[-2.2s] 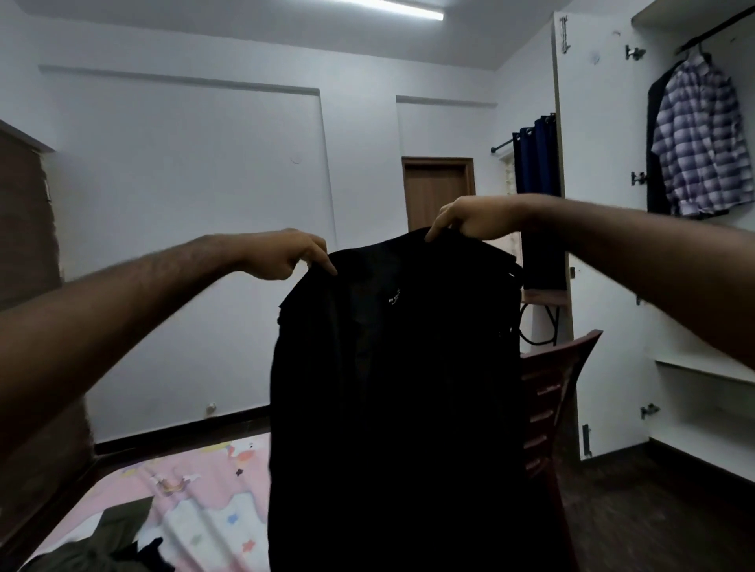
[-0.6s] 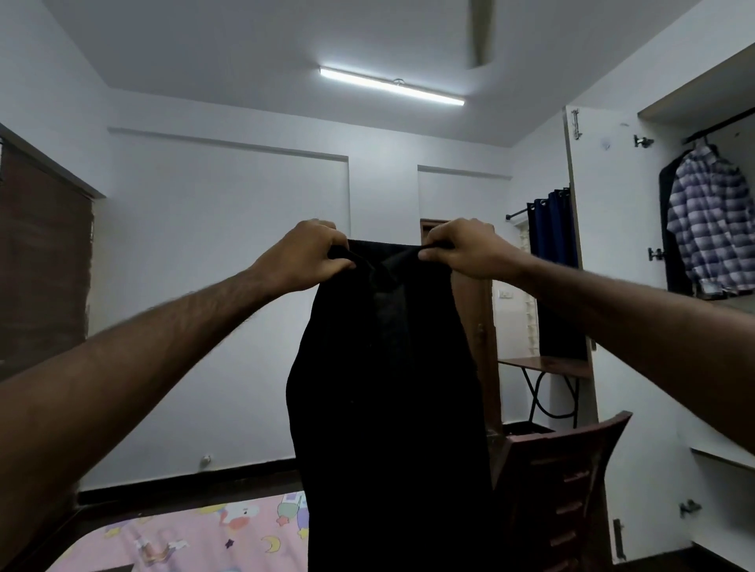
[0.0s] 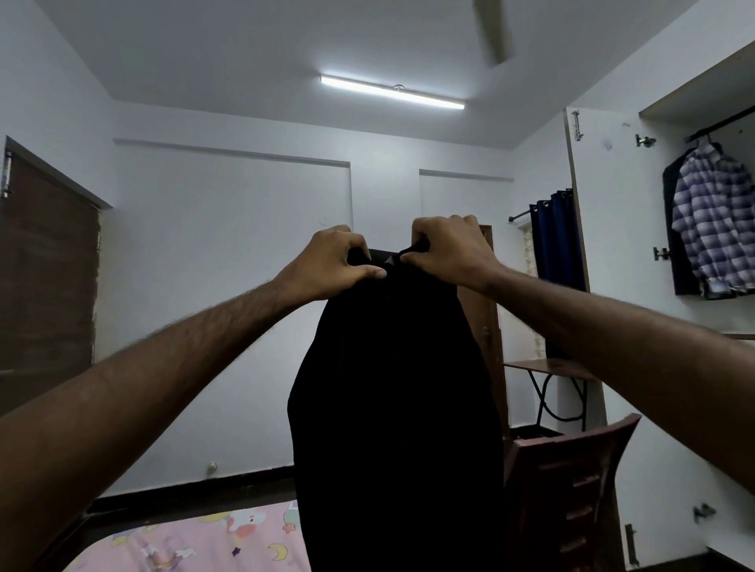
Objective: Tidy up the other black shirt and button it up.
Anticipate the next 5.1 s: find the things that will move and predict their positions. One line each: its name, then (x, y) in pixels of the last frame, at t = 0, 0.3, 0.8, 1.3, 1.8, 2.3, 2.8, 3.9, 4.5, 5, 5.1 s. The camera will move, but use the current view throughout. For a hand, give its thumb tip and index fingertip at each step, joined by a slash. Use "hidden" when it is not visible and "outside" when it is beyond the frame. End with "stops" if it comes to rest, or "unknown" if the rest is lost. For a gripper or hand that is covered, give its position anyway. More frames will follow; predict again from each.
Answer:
black button-up shirt: (396, 436) (397, 443) (392, 440) (361, 430) (289, 470) (287, 536) outside outside outside outside outside
left hand: (384, 270)/(367, 265) (373, 292)/(368, 283) (379, 279)/(383, 224) (295, 291)/(264, 284) (177, 264)/(185, 256) (141, 327)/(145, 329) (157, 440)/(181, 417) outside outside outside outside
right hand: (404, 250)/(419, 248) (398, 266)/(411, 258) (384, 281)/(389, 278) (407, 242)/(392, 231) (401, 240)/(398, 237) (351, 285)/(355, 277) (346, 405)/(343, 410) outside outside outside outside

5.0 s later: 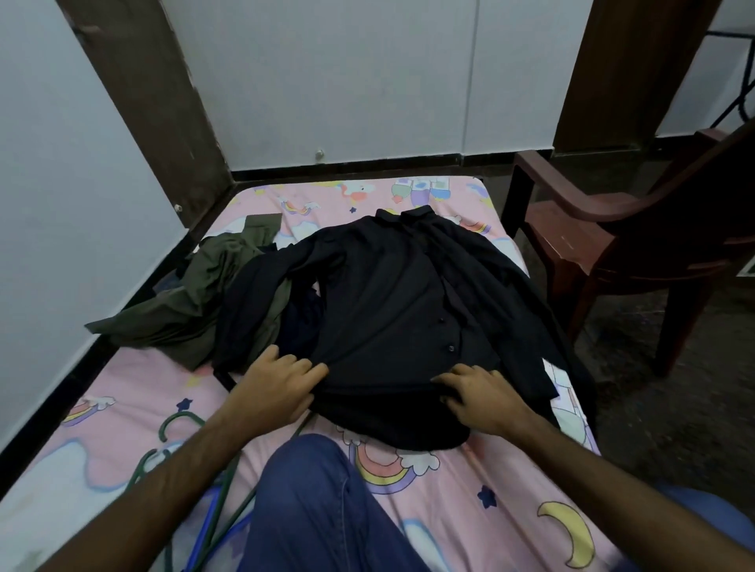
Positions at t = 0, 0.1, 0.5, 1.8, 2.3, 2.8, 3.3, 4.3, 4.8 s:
black button-up shirt: (395, 318) (390, 321) (379, 324) (418, 332) (417, 341) stops
left hand: (304, 387)/(312, 374) (292, 396)/(300, 384) (263, 393)/(262, 388) (439, 457)/(449, 452) (432, 412)/(432, 389) (444, 414)/(431, 408) (440, 392)/(431, 399) stops
right hand: (447, 395)/(433, 379) (430, 397)/(420, 387) (438, 377)/(405, 366) (600, 442)/(575, 441) (534, 384)/(535, 372) (520, 352)/(521, 347) (566, 305)/(572, 309) (444, 399)/(446, 394) (443, 400)/(446, 396)

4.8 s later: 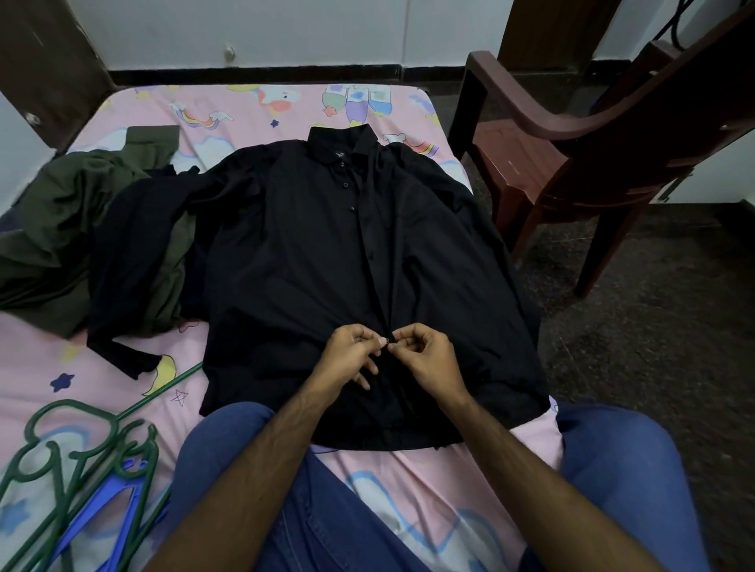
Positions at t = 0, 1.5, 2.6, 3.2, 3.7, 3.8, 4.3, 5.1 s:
black button-up shirt: (360, 281) (361, 287) (369, 291) (373, 291) (372, 291) (372, 291) (364, 280) (365, 279)
left hand: (383, 340)/(382, 345) (407, 378)/(399, 359) (361, 410)/(360, 394) (408, 446)/(388, 434) (372, 352)/(381, 345) (360, 323)/(371, 302) (372, 327)/(372, 319) (370, 315)/(369, 314)
right hand: (390, 345)/(393, 340) (498, 389)/(482, 349) (432, 426)/(410, 395) (423, 393)/(411, 393) (415, 389)/(411, 394) (404, 342)/(394, 338) (395, 320)/(396, 315) (388, 315)/(388, 317)

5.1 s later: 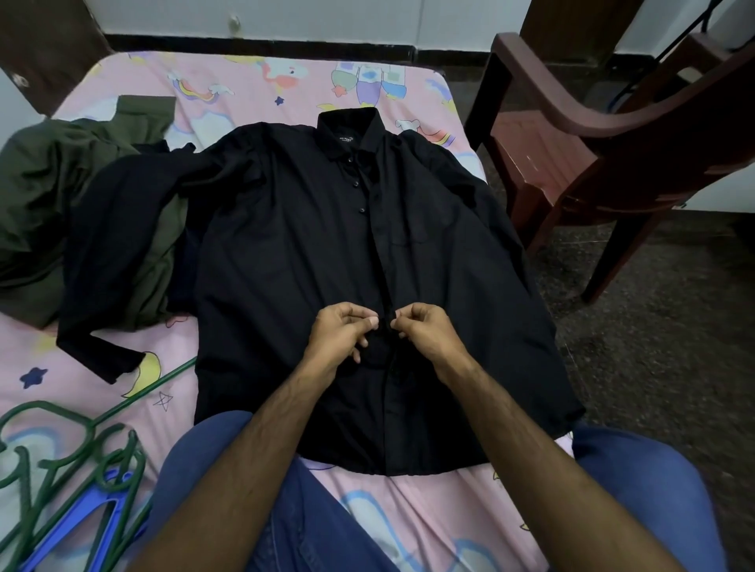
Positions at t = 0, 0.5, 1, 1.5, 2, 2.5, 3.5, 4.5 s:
black button-up shirt: (372, 281) (371, 279) (369, 281) (370, 283) (369, 281) (370, 282) (365, 279) (364, 259)
left hand: (374, 319)/(374, 318) (373, 320)/(376, 315) (375, 321)/(374, 319) (383, 321)/(372, 320) (372, 323)/(365, 315) (370, 323)/(379, 310) (356, 254)/(359, 240) (366, 210)/(364, 208)
right hand: (394, 321)/(394, 323) (388, 318)/(389, 320) (380, 323)/(384, 321) (376, 327)/(381, 325) (387, 320)/(386, 322) (383, 317)/(382, 323) (396, 249)/(390, 245) (378, 202)/(385, 204)

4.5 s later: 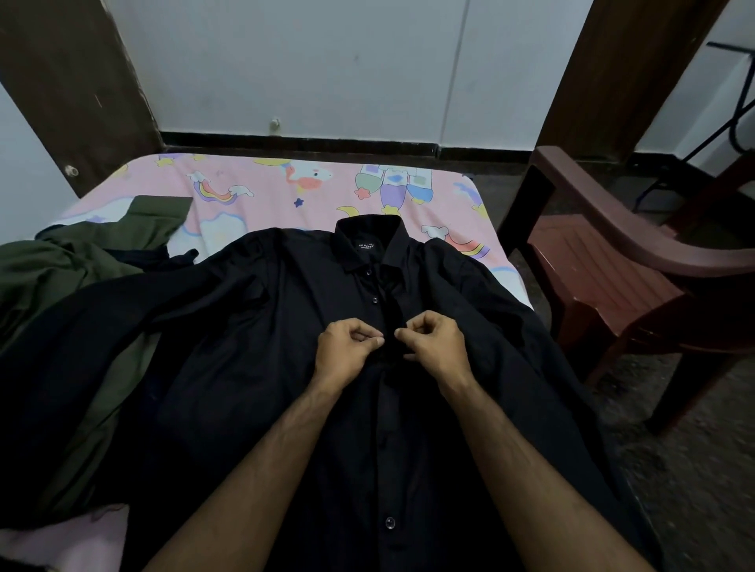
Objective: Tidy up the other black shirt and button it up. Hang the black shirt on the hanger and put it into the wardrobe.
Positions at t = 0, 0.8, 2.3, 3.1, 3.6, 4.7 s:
black button-up shirt: (377, 407) (372, 407) (378, 434) (376, 464) stops
left hand: (383, 339)/(381, 336) (384, 331)/(375, 334) (212, 557)/(238, 538) outside outside outside
right hand: (399, 332)/(407, 335) (375, 342)/(383, 340) (409, 561)/(391, 515) outside outside outside

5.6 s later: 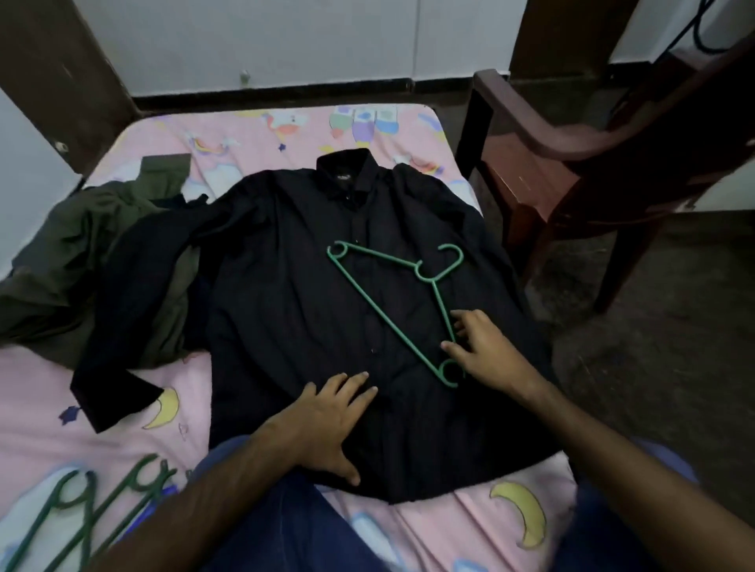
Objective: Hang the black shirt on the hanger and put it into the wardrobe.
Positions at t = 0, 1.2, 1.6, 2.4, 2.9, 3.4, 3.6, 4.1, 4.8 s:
black button-up shirt: (360, 313) (371, 360) (371, 400) (371, 400) (375, 376) (378, 369) (377, 361) stops
green plastic hanger: (407, 301) (407, 301) (407, 301) (423, 369) (428, 283) (399, 136) (356, 124) (375, 231) (387, 216)
left hand: (358, 478)/(373, 381) outside outside/(387, 562) (379, 395)/(378, 394) (309, 242)/(306, 229) (389, 232)/(376, 242) (399, 217)/(388, 228) (369, 220)/(369, 228) (322, 244)/(331, 241)
right hand: (442, 345)/(453, 313) (557, 570)/(548, 532) outside/(482, 555) (463, 320)/(466, 328) (478, 224)/(467, 228) (470, 142)/(458, 141) (432, 108)/(421, 107) (385, 157)/(381, 168) (416, 135)/(407, 145)

